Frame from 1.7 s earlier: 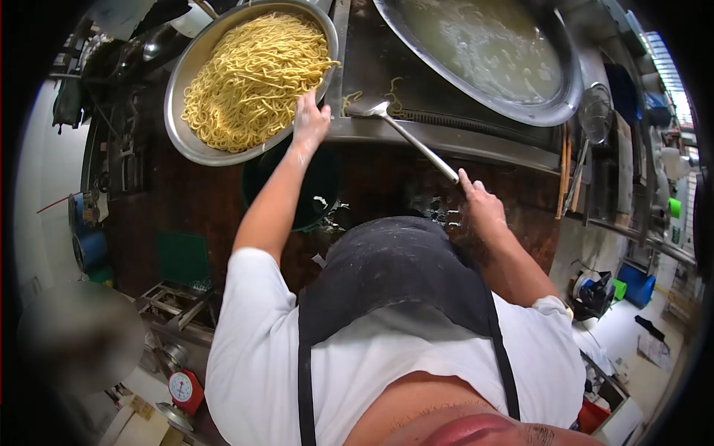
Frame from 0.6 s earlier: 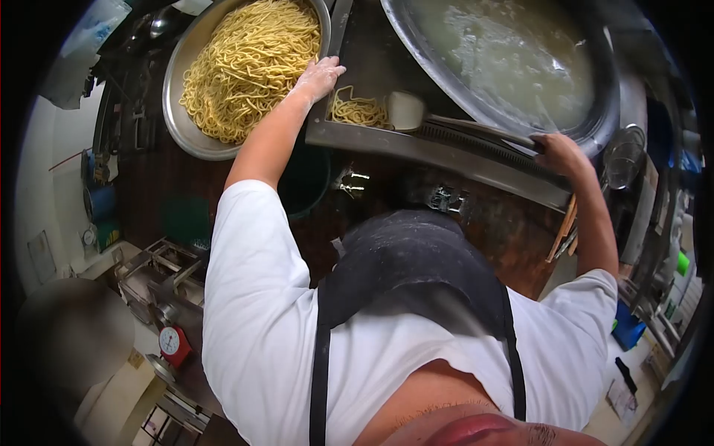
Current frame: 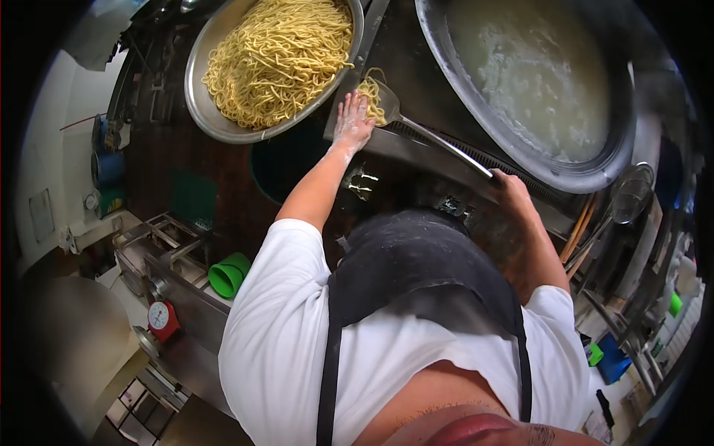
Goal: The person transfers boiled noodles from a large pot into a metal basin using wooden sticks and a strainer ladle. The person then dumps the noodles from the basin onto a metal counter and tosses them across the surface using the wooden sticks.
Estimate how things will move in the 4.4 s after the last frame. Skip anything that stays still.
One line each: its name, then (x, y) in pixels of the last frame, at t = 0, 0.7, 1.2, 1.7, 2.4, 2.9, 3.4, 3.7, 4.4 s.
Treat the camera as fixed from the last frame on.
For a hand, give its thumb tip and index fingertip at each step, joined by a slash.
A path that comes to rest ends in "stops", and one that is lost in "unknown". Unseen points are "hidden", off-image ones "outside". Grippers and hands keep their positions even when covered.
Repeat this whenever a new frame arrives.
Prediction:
long metal spatula: (433, 137) (475, 142) (431, 134) (443, 101) (402, 54) (513, 174) (558, 267) (581, 241) hidden
left hand: (373, 118)/(362, 95) (358, 95)/(370, 73) (352, 110)/(355, 101) (271, 73)/(263, 60) (311, 155)/(299, 145) (309, 156)/(294, 141) (287, 219)/(270, 207) (326, 258)/(305, 243) (230, 309)/(211, 309)
right hand: (493, 189)/(491, 172) (549, 196)/(540, 169) (495, 185)/(487, 159) (522, 176)/(518, 145) (490, 140)/(486, 104) (504, 264)/(506, 264) (530, 291)/(527, 294) (561, 263)/(565, 262) (553, 252)/(556, 246)

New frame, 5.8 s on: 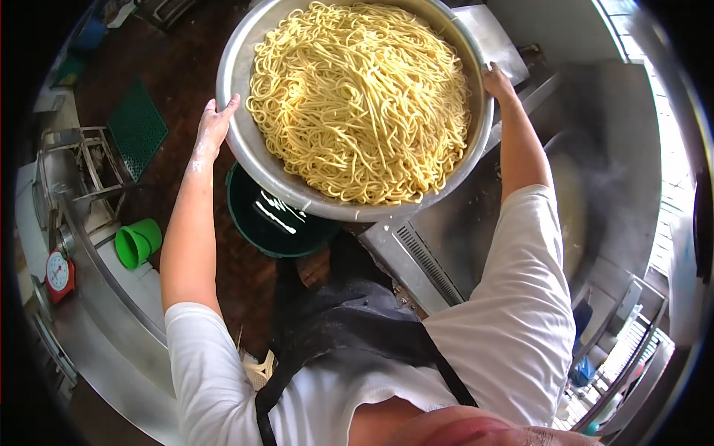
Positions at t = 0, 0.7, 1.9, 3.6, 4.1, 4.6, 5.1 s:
large metal basin: (356, 103) (352, 105) (345, 94) hidden hidden (497, 54) (535, 95)
pile of yellow noodles: (359, 103) (357, 104) (356, 101) hidden (218, 207) stops
left hand: (236, 98)/(216, 101) (241, 93)/(225, 79) (237, 92)/(221, 79) unknown
right hand: (483, 70)/(490, 65) (475, 71)/(484, 77) (482, 80)/(489, 90) unknown

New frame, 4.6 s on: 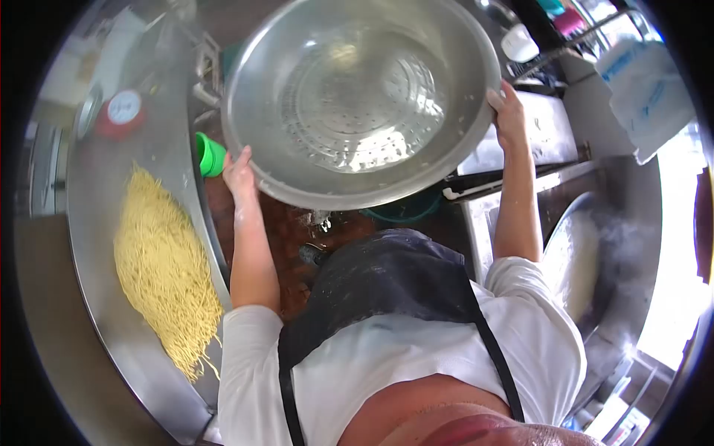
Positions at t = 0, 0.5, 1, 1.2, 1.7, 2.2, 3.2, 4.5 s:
large metal basin: (361, 98) (485, 120) (479, 113) (440, 124) hidden hidden hidden hidden
pile of yellow noodles: (165, 268) (165, 268) (165, 268) (165, 268) (165, 268) (165, 268) (141, 249) (148, 229)
long wooden stick: (262, 404) (262, 404) (262, 404) (262, 404) (247, 391) (220, 405) (114, 173) (144, 225)
long wooden stick: (262, 400) (262, 400) (262, 400) (262, 400) (247, 389) (171, 346) (113, 141) (143, 172)
left hand: (250, 146)/(242, 141) (424, 104)/(411, 92) (216, 263)/(202, 261) (235, 368)/(230, 380) (251, 383)/(256, 380) (215, 380)/(218, 379) (112, 171)/(110, 174) (136, 214)/(132, 221)
right hand: (487, 89)/(490, 79) (540, 178)/(541, 179) (531, 103)/(534, 102) (343, 72)/(338, 61) (217, 347)/(215, 337) (173, 325)/(175, 320) (99, 144)/(102, 144) (133, 172)/(134, 170)

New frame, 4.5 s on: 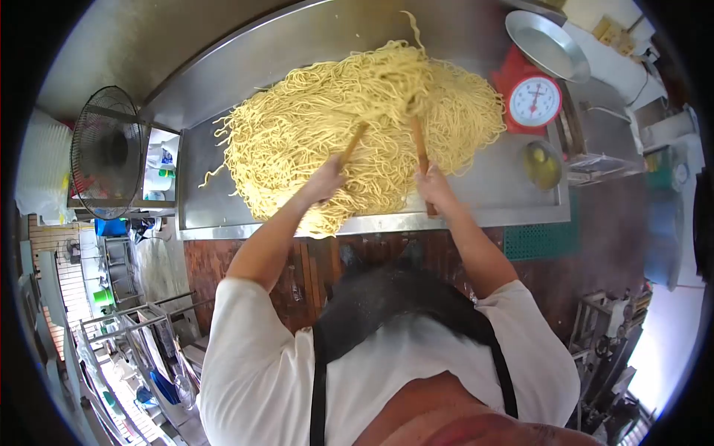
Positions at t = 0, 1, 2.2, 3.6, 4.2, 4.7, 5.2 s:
pile of yellow noodles: (357, 132) (369, 142) (338, 146) (309, 163) (260, 173) (243, 175) (224, 177)
long wooden stick: (350, 148) (410, 177) (307, 186) (225, 268) (197, 190) (204, 218) (166, 241)
long wooden stick: (422, 154) (518, 204) (374, 189) (412, 235) (254, 166) (243, 208) (248, 190)
left hand: (352, 167)/(349, 149) (376, 203)/(385, 179) (315, 202)/(313, 185) (214, 306)/(219, 287) (207, 201)/(210, 191) (210, 222)/(214, 217) (173, 276)/(172, 260)
right hand: (415, 160)/(420, 156) (516, 223)/(519, 219) (370, 200)/(377, 193) (453, 290)/(462, 274) (260, 189)/(272, 183) (247, 220)/(253, 214) (271, 210)/(272, 193)

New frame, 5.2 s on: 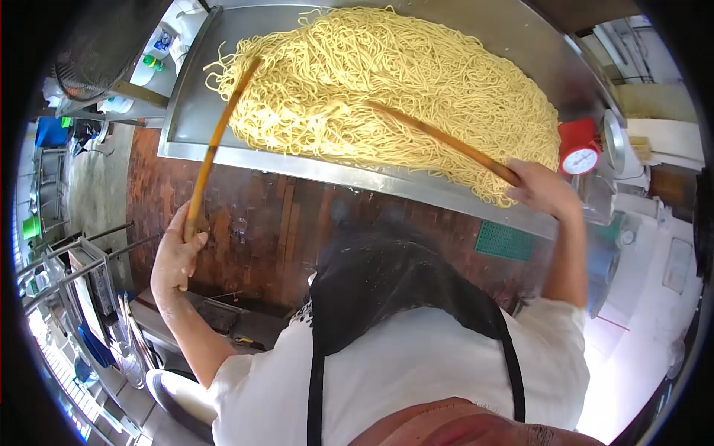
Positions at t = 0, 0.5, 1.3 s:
pile of yellow noodles: (390, 98) (435, 98) (382, 85)
long wooden stick: (210, 158) (323, 147) (252, 70)
long wooden stick: (457, 145) (509, 103) (305, 40)
left hand: (209, 228)/(201, 195) (310, 194)/(307, 165) (271, 91)/(267, 85)
right hand: (506, 190)/(509, 173) (535, 146)/(540, 140) (316, 63)/(327, 58)

